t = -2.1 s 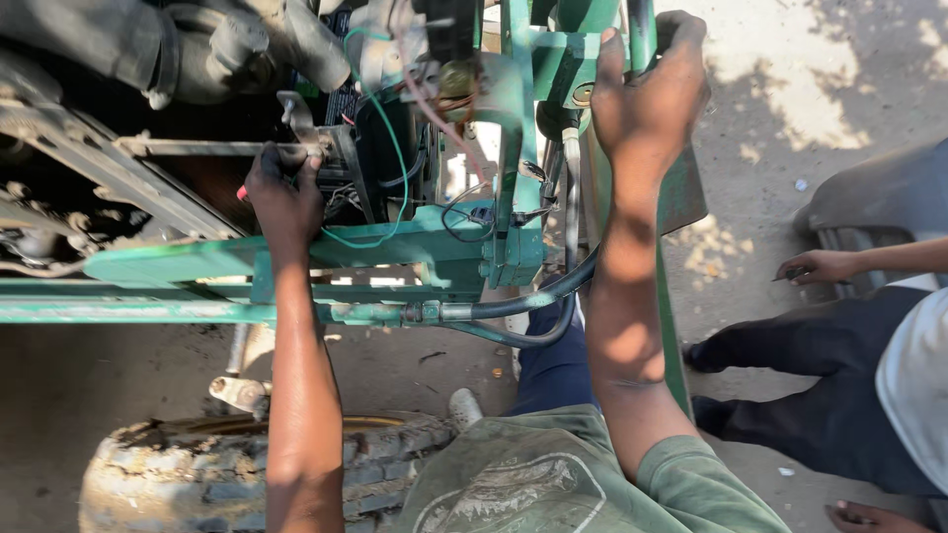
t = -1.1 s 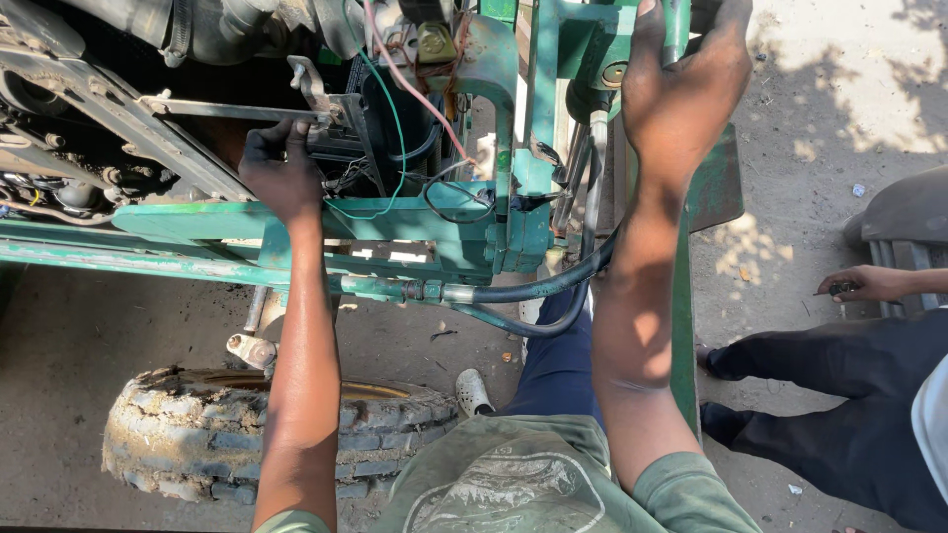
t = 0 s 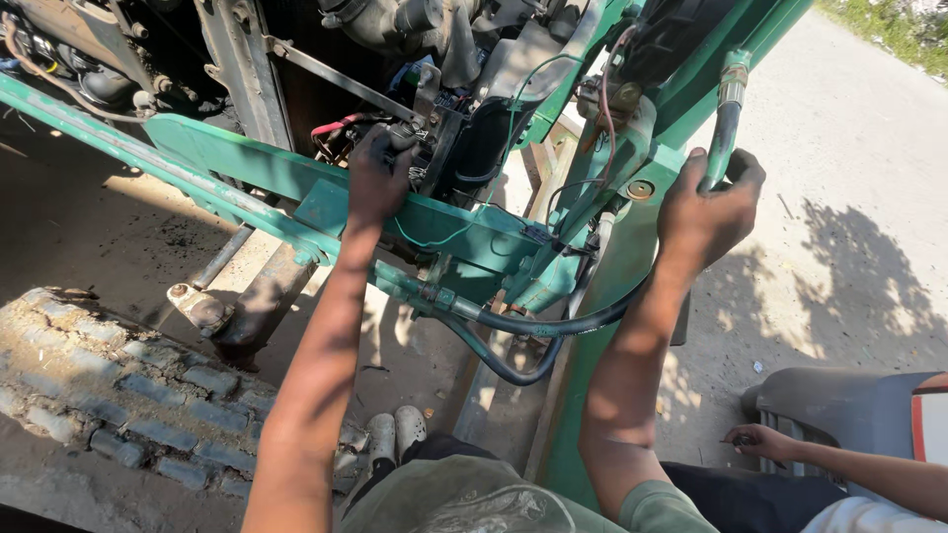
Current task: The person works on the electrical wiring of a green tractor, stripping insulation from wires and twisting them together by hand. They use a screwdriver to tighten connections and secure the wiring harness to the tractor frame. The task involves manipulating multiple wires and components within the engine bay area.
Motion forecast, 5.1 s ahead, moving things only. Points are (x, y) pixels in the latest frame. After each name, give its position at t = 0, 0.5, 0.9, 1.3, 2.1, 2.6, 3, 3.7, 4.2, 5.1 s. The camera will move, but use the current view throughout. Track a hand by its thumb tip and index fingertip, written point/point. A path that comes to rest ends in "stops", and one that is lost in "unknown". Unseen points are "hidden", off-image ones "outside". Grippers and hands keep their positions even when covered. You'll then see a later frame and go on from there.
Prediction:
thin green wire: (496, 185) (478, 225) (460, 230) (469, 250) (520, 228) stops
small black connector: (397, 138) (358, 319) (341, 354) (259, 423) (299, 209) (297, 115) (307, 116) hidden hidden (110, 226)
left hand: (410, 154)/(404, 150) (376, 310)/(370, 305) (362, 335)/(354, 328) (286, 408)/(272, 398) (315, 214)/(323, 208) (319, 104)/(323, 103) (320, 102)/(325, 107) (348, 184)/(361, 158) (343, 179)/(359, 159) (107, 228)/(130, 223)
right hand: (705, 162)/(739, 160) (593, 183)/(627, 168) (614, 198)/(626, 168) (564, 237)/(624, 193) (584, 220)/(593, 233) (434, 172)/(442, 165) (455, 188)/(466, 186) (428, 179)/(434, 179) (421, 175)/(446, 156) (429, 173)/(453, 154)

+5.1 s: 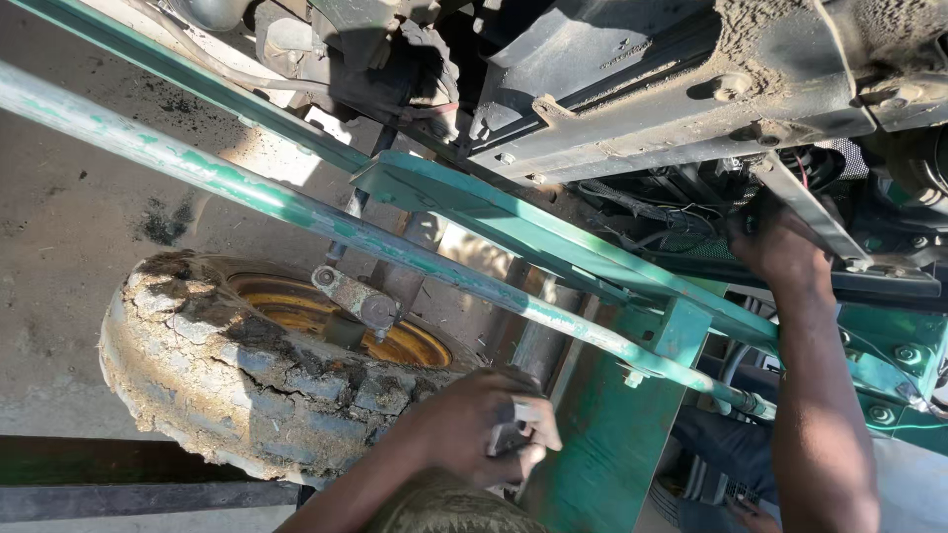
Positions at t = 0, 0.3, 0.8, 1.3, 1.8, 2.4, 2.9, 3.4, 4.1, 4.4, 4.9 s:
red and green test lead: hidden hidden hidden hidden hidden hidden hidden hidden outside outside (88, 204)
small black connector: (508, 435) (310, 372) (283, 412) outside outside outside hidden hidden hidden hidden hidden
left hand: (531, 458)/(544, 441) (341, 376)/(337, 361) (304, 397)/(294, 388) (163, 514)/(161, 504) outside outside unknown
right hand: (723, 222)/(758, 197) (728, 221)/(767, 203) (731, 207)/(772, 194) (732, 253)/(756, 242) outside outside outside unknown

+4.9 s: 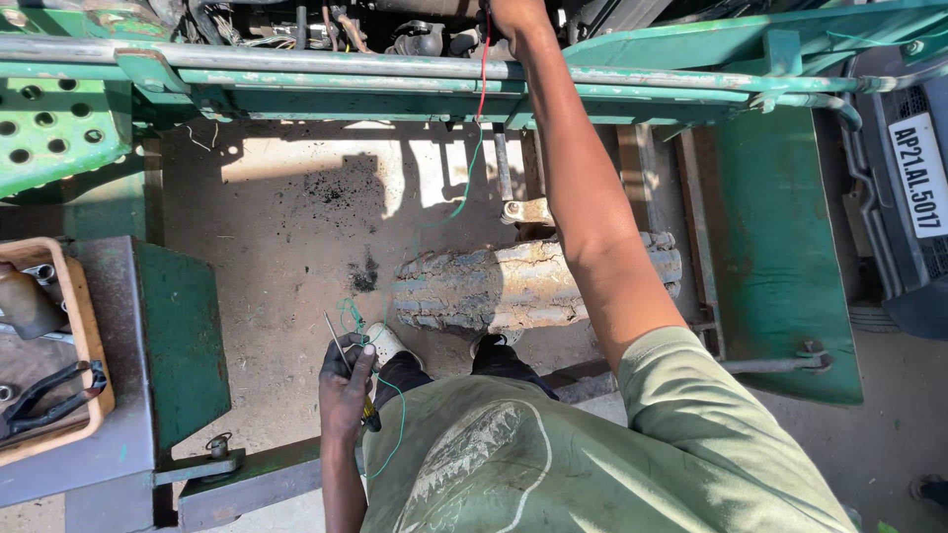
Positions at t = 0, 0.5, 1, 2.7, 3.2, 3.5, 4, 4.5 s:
yellow-handled screwdriver: (360, 388) (347, 392) (359, 387) hidden hidden hidden outside outside
red and green test lead: (480, 116) (469, 107) (475, 98) (503, 69) stops
small black connector: hidden hidden hidden (578, 315) (614, 255) (596, 274) (559, 259) (592, 232)
left hand: (368, 350)/(360, 339) (357, 352)/(348, 342) (362, 346)/(354, 334) (580, 317)/(570, 311) (624, 265)/(614, 263) (599, 267)/(596, 273) (562, 251)/(567, 259) (600, 225)/(600, 237)
right hand: (479, 21)/(486, 22) (475, 44)/(486, 31) (479, 80)/(492, 49) unknown

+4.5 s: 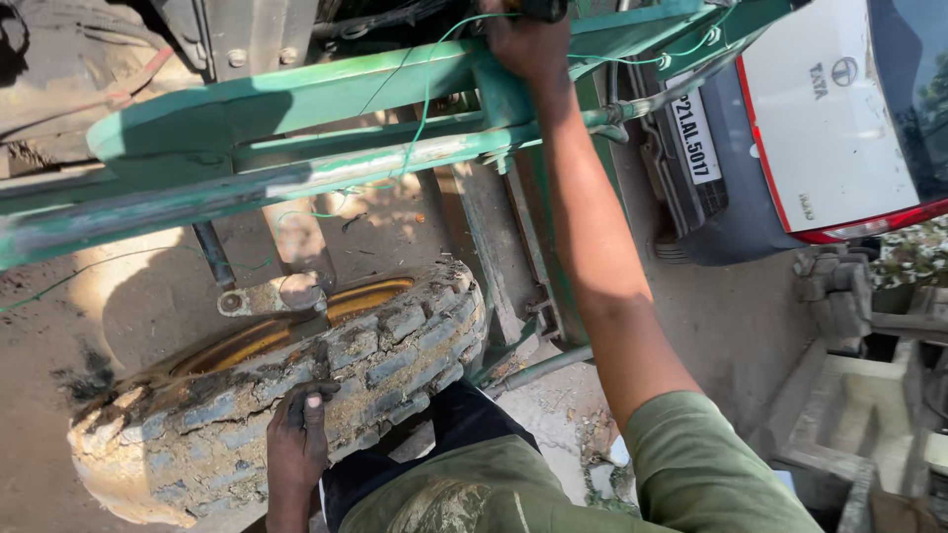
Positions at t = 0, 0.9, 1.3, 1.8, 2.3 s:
yellow-handled screwdriver: (536, 6) (725, 214) (827, 184) (839, 113) (818, 114)
left hand: (313, 391)/(330, 389) (940, 40)/(940, 8) outside outside outside
right hand: outside (725, 207)/(716, 193) (803, 183)/(848, 160) (808, 121)/(878, 82) (786, 112)/(869, 77)

